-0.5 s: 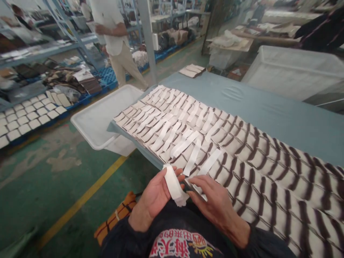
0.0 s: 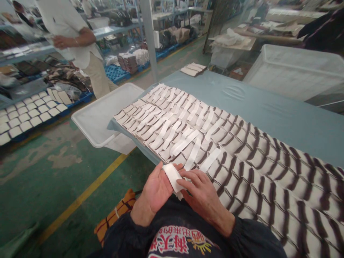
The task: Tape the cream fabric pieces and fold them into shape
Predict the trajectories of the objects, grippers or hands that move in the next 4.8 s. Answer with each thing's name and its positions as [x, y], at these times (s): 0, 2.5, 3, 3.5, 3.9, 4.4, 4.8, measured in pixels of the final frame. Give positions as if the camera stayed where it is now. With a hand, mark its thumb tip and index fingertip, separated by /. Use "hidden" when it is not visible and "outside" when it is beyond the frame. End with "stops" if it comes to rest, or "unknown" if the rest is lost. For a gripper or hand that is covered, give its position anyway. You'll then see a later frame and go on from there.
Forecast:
bundle of white tape strips: [174, 179] hidden hidden [167, 185] [166, 187] [165, 186] [169, 182]
white tape strip: hidden [230, 126] [222, 134] [210, 149] [211, 155] [211, 158] [211, 159]
right hand: [184, 186]/[176, 184] [245, 118]/[243, 124] [234, 130]/[232, 134] [214, 150]/[212, 153] [201, 160]/[200, 163] [192, 172]/[194, 167] [194, 175]/[193, 170]

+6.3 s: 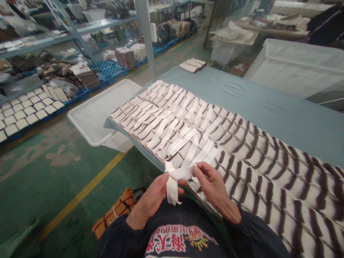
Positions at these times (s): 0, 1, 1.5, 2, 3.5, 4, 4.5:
bundle of white tape strips: [172, 186] hidden hidden [180, 177] [204, 213] [216, 226] [210, 228]
white tape strip: [183, 173] [252, 142] [248, 146] [223, 160] [220, 167] stops
right hand: [193, 167]/[192, 173] [278, 130]/[274, 138] [258, 145]/[256, 151] [227, 172]/[223, 175] [234, 228]/[230, 225] [241, 240]/[233, 244] [244, 237]/[239, 239]

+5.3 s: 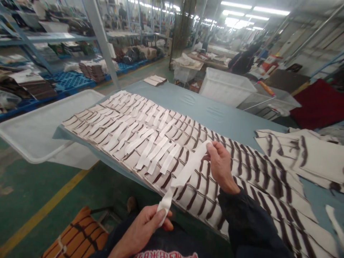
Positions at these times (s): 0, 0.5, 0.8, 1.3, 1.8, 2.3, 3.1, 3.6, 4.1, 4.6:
bundle of white tape strips: [164, 206] [170, 202] [161, 199] [146, 193] [143, 200] [143, 202] [152, 196] [151, 193] [150, 193] [148, 195]
white tape strip: [191, 165] [197, 149] [201, 132] [197, 140] [186, 157] [178, 170] stops
left hand: [167, 209]/[172, 218] [172, 213]/[175, 233] unknown
right hand: [207, 143]/[206, 147] [209, 128]/[208, 133] [208, 125]/[206, 129] [203, 135]/[201, 139] [183, 171]/[181, 172] [181, 186]/[180, 181] [166, 207]/[161, 199] [165, 204]/[162, 194] [165, 203]/[160, 197] [165, 203]/[158, 206]

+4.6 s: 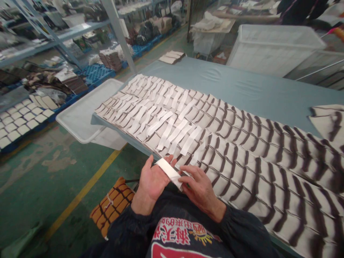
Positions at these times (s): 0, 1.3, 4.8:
white tape strip: hidden [182, 169] [215, 142]
left hand: [154, 156]/[169, 156] [185, 178]/[181, 165] [174, 163]/[175, 163]
right hand: [185, 180]/[179, 182] [187, 167]/[187, 172] [217, 156]/[215, 159]

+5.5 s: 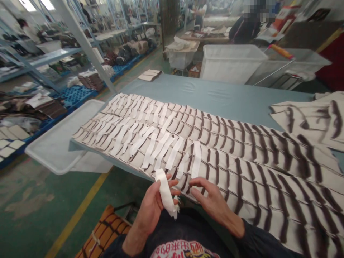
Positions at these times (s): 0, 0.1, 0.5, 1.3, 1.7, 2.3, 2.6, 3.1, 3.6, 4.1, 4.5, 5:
bundle of white tape strips: [166, 193] [167, 195] [172, 199] [175, 191] [173, 186] [172, 190] [176, 185] [182, 182] [173, 180] [163, 184] [162, 198] [150, 197]
left hand: [164, 182]/[170, 176] [170, 190]/[175, 180] [178, 207]/[184, 199] [178, 200]/[181, 187] [175, 197]/[174, 177] [176, 200]/[178, 181] [171, 192]/[174, 179] [144, 178]/[151, 177] [162, 202]/[165, 192] [156, 199]/[157, 183] [150, 202]/[165, 194] [111, 189]/[143, 177]
right hand: [192, 187]/[190, 185] [184, 189]/[182, 189] [172, 200]/[170, 199] [177, 187]/[175, 182] [175, 189]/[172, 183] [172, 192]/[168, 190] [178, 184]/[175, 183] [183, 180]/[181, 179] [173, 176]/[173, 178] [160, 173]/[162, 174] [156, 175]/[161, 184] [164, 190]/[167, 199]

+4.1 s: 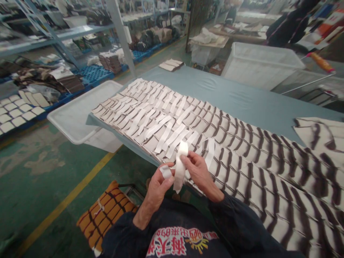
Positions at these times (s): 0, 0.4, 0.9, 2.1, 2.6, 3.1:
bundle of white tape strips: [180, 167] [177, 179] [169, 174] [167, 179] [172, 181] [171, 181]
left hand: [172, 178]/[172, 166] [168, 179]/[181, 175] [136, 159]/[164, 156] [157, 166]/[167, 163] [171, 178]/[172, 166] [178, 180]/[174, 166]
right hand: [180, 155]/[179, 158] [174, 158]/[176, 167] [178, 173]/[178, 183] [180, 180]/[171, 178] [181, 177]/[180, 180] [182, 174]/[181, 179]

